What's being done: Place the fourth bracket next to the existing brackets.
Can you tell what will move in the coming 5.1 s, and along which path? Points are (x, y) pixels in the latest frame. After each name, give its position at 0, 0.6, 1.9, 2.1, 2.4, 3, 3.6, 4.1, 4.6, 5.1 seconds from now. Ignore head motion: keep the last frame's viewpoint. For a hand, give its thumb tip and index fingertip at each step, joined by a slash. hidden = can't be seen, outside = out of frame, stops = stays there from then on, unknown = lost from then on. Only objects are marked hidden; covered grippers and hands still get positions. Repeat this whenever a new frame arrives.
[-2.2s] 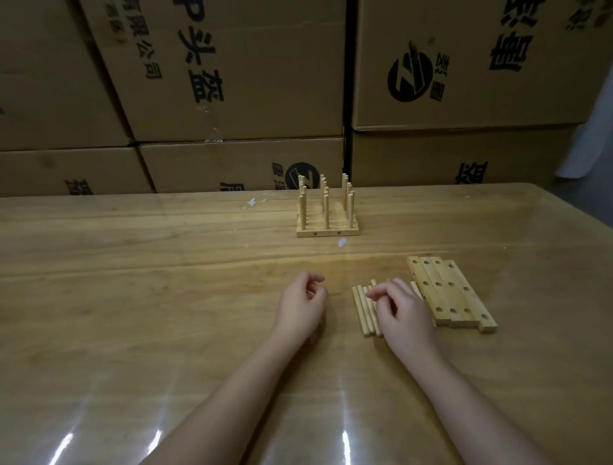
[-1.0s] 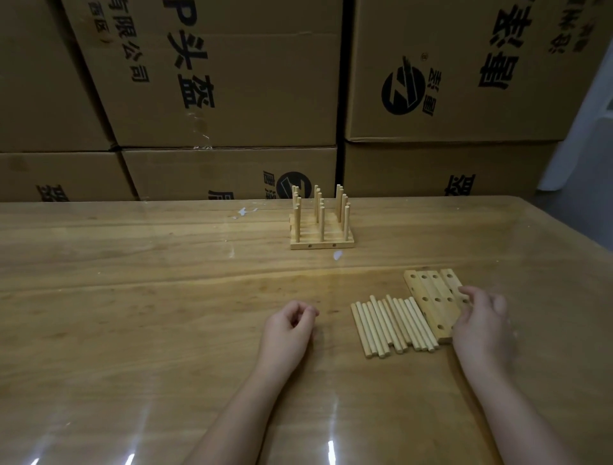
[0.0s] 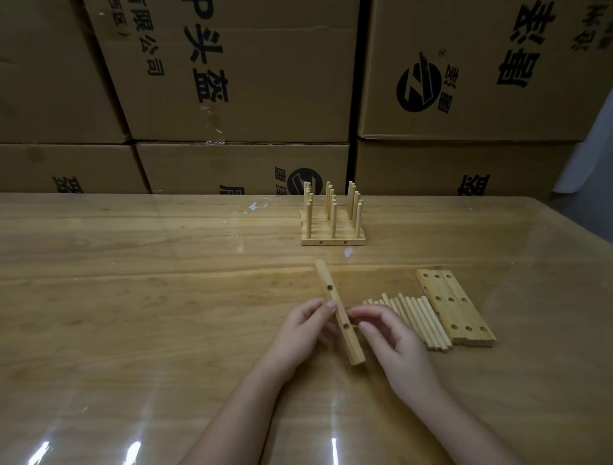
wooden bar with holes: (340, 313) (314, 299) (336, 318) (337, 321) (338, 321) (335, 321) (339, 322) (345, 322) (337, 320) (337, 321)
wooden dowel: (370, 325) (365, 323) (403, 302) (399, 302) (392, 301) (386, 302) (388, 303) (392, 308) (388, 295) (387, 295)
left hand: (331, 303)/(344, 316) (306, 283)/(328, 293) (331, 301)/(346, 323) (332, 304)/(352, 306) (334, 305)/(353, 303) (333, 303)/(352, 300) (341, 301)/(356, 295) (349, 307)/(364, 295) (337, 302)/(350, 295) (339, 303)/(352, 297)
right hand: (361, 326)/(348, 314) (361, 350)/(355, 324) (402, 301)/(389, 296) (399, 305)/(393, 294) (398, 302)/(388, 297) (394, 306)/(382, 305) (393, 310)/(388, 302) (390, 311)/(387, 303) (405, 302)/(402, 296) (408, 301)/(400, 308)

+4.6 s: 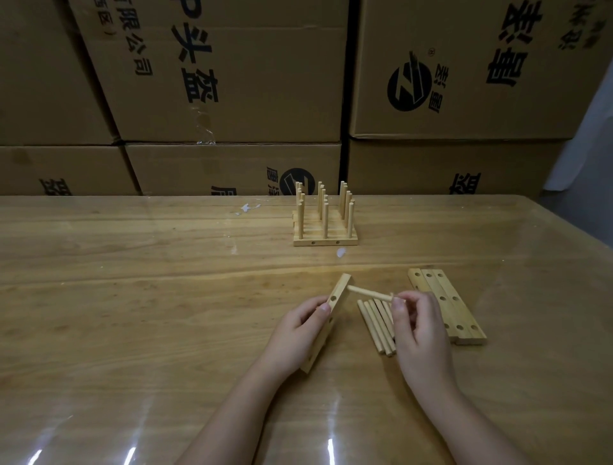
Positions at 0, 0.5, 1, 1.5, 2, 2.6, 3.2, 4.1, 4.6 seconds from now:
wooden bar with holes: (327, 321) (327, 322) (327, 322) (318, 317) (317, 316) (308, 310) (310, 312) (334, 313) (336, 321)
wooden dowel: (378, 295) (377, 295) (378, 296) (349, 267) (347, 265) (329, 255) (330, 255) (338, 253) (355, 262)
wooden dowel: (371, 327) (371, 327) (371, 327) (371, 327) (352, 340) (385, 310) (382, 303) (374, 305) (376, 308)
left hand: (327, 303)/(341, 296) (330, 304)/(343, 298) (333, 304)/(344, 294) (316, 294)/(328, 291) (315, 295)/(328, 293) (303, 290)/(318, 286) (305, 291)/(321, 286) (332, 313)/(338, 303) (336, 315)/(343, 309)
right hand: (395, 302)/(392, 297) (398, 301)/(390, 308) (399, 302)/(392, 312) (379, 306)/(380, 299) (344, 339)/(337, 311) (360, 321)/(365, 311) (376, 310)/(374, 298) (380, 304)/(365, 301) (382, 306)/(369, 306)

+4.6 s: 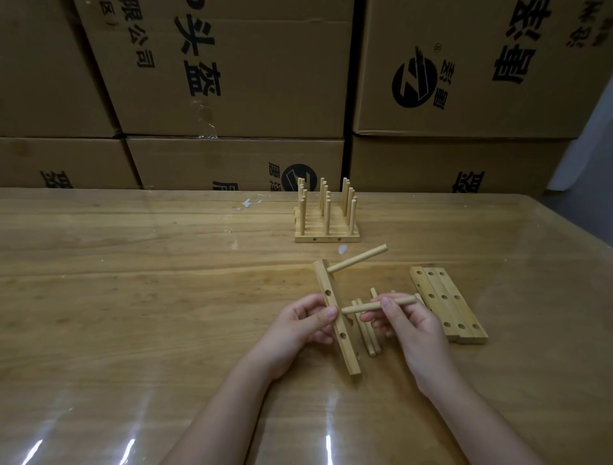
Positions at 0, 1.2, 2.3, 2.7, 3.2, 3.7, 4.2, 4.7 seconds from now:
wooden bar with holes: (337, 317) (337, 322) (327, 302) (324, 301) (326, 301) (325, 300) (322, 297) (326, 301)
wooden dowel: (357, 259) (362, 266) (324, 243) (319, 241) (317, 240) (313, 240) (312, 239) (323, 245)
wooden dowel: (378, 305) (376, 309) (348, 274) (342, 270) (340, 269) (342, 269) (340, 268) (348, 281)
wooden dowel: (364, 329) (364, 329) (370, 322) (368, 316) (394, 296) (383, 307) (383, 311) (382, 312)
left hand: (338, 312)/(344, 306) (337, 318)/(345, 311) (322, 296)/(333, 297) (318, 292)/(330, 294) (318, 293)/(331, 293) (318, 293)/(330, 292) (317, 291)/(327, 291) (322, 295)/(331, 293)
right hand: (384, 303)/(371, 303) (376, 309)/(366, 308) (356, 330)/(356, 310) (366, 321)/(367, 292) (380, 301)/(376, 294) (370, 313)/(363, 303) (367, 315)/(359, 309) (363, 319)/(360, 315)

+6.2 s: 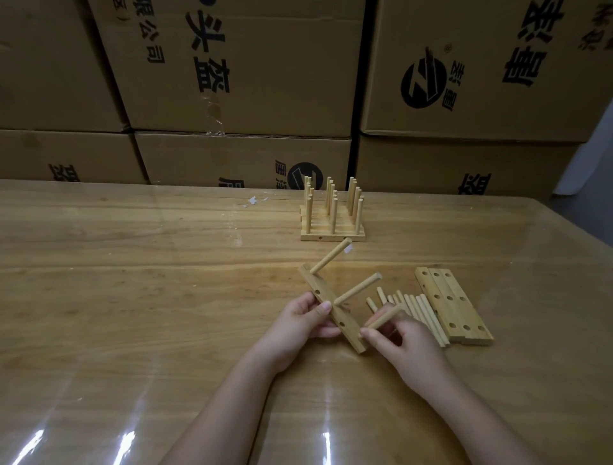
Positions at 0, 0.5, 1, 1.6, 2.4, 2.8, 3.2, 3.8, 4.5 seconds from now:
wooden bar with holes: (333, 309) (330, 299) (331, 303) (332, 301) (335, 302) (335, 302) (329, 293) (342, 305) (339, 304)
wooden dowel: (331, 256) (329, 242) (346, 250) (340, 245) (342, 247) (342, 248) (302, 248) (306, 265) (301, 263)
wooden dowel: (357, 290) (352, 272) (362, 281) (361, 279) (364, 282) (364, 282) (339, 258) (344, 268) (339, 268)
wooden dowel: (383, 320) (376, 300) (379, 315) (384, 315) (385, 316) (384, 317) (377, 270) (384, 271) (379, 274)
left hand: (330, 305)/(341, 304) (327, 293)/(337, 295) (330, 293)/(339, 300) (329, 297)/(338, 296) (331, 299)/(339, 293) (331, 298)/(339, 293) (325, 293)/(331, 287) (301, 274)/(315, 278) (301, 276)/(310, 277)
right hand: (360, 331)/(365, 331) (390, 307)/(386, 294) (399, 302)/(385, 302) (405, 301)/(392, 309) (401, 301)/(399, 321) (399, 300)/(396, 318) (369, 315)/(369, 300) (381, 309)/(377, 299) (375, 313)/(373, 297)

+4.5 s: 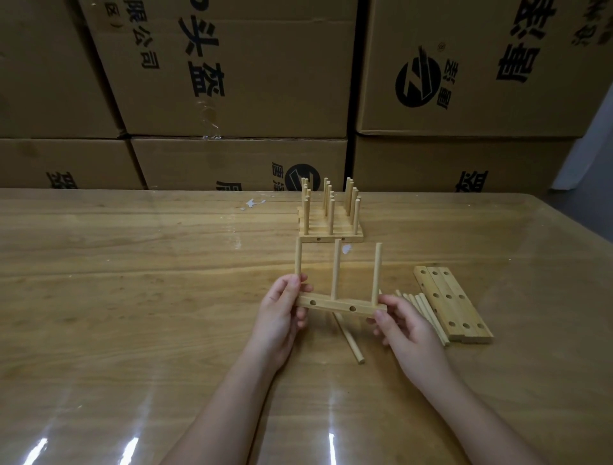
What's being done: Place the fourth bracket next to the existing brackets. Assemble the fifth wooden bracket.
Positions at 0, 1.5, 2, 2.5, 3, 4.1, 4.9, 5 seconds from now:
wooden bar with holes: (337, 305) (335, 256) (332, 243) stops
wooden dowel: (298, 266) (306, 238) (305, 222) stops
wooden dowel: (336, 269) (334, 235) (331, 222) stops
wooden dowel: (376, 274) (361, 233) (357, 221) stops
wooden dowel: (349, 337) (349, 337) (349, 337) (349, 337) (354, 343) (381, 323) stops
wooden bar with holes: (466, 303) (466, 303) (466, 303) (466, 303) (464, 296) (462, 291) (321, 296) (319, 294)
left hand: (299, 278)/(308, 279) (306, 258)/(299, 247) (304, 243)/(300, 245) (322, 295)/(326, 293) (357, 329)/(348, 321) (366, 341)/(366, 311) (322, 292)/(331, 294) (315, 286)/(330, 289)
right hand: (374, 313)/(371, 298) (403, 303)/(392, 300) (403, 306)/(392, 302) (423, 321)/(410, 299) (438, 310)/(449, 294) (468, 307)/(457, 285) (383, 308)/(375, 297) (391, 309)/(384, 292)

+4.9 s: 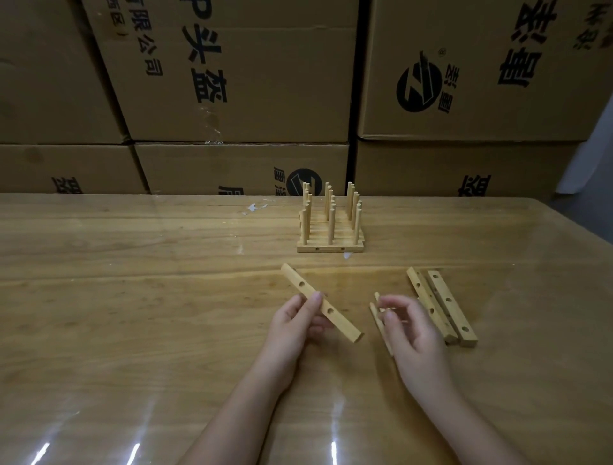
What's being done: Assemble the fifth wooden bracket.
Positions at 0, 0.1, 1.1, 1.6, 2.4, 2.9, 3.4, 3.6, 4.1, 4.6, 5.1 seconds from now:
wooden dowel: (382, 329) (382, 329) (372, 300) (374, 296) (389, 298) (393, 301) (384, 287) (383, 287) (388, 292) (333, 250) (331, 248)
wooden dowel: (380, 305) (380, 305) (380, 305) (380, 305) (380, 305) (380, 305) (380, 305) (380, 305) (380, 305) (378, 316) (369, 324)
wooden bar with holes: (321, 302) (318, 300) (331, 315) (337, 312) (340, 305) (343, 306) (333, 300) (333, 301) (339, 307) (314, 303) (313, 303)
left hand: (322, 297)/(332, 300) (315, 291)/(331, 294) (328, 299)/(348, 310) (330, 302)/(349, 307) (343, 302)/(349, 292) (337, 305)/(351, 298) (326, 297)/(345, 299) (328, 299)/(343, 295) (329, 301)/(348, 306) (305, 290)/(330, 295) (304, 290)/(328, 295)
right hand: (384, 314)/(375, 303) (392, 315)/(385, 298) (380, 320)/(375, 297) (377, 316)/(377, 307) (394, 311)/(389, 292) (399, 306)/(396, 288) (405, 306)/(398, 297) (408, 304)/(400, 299) (423, 297)/(408, 292) (364, 334)/(366, 316) (378, 328)/(364, 320)

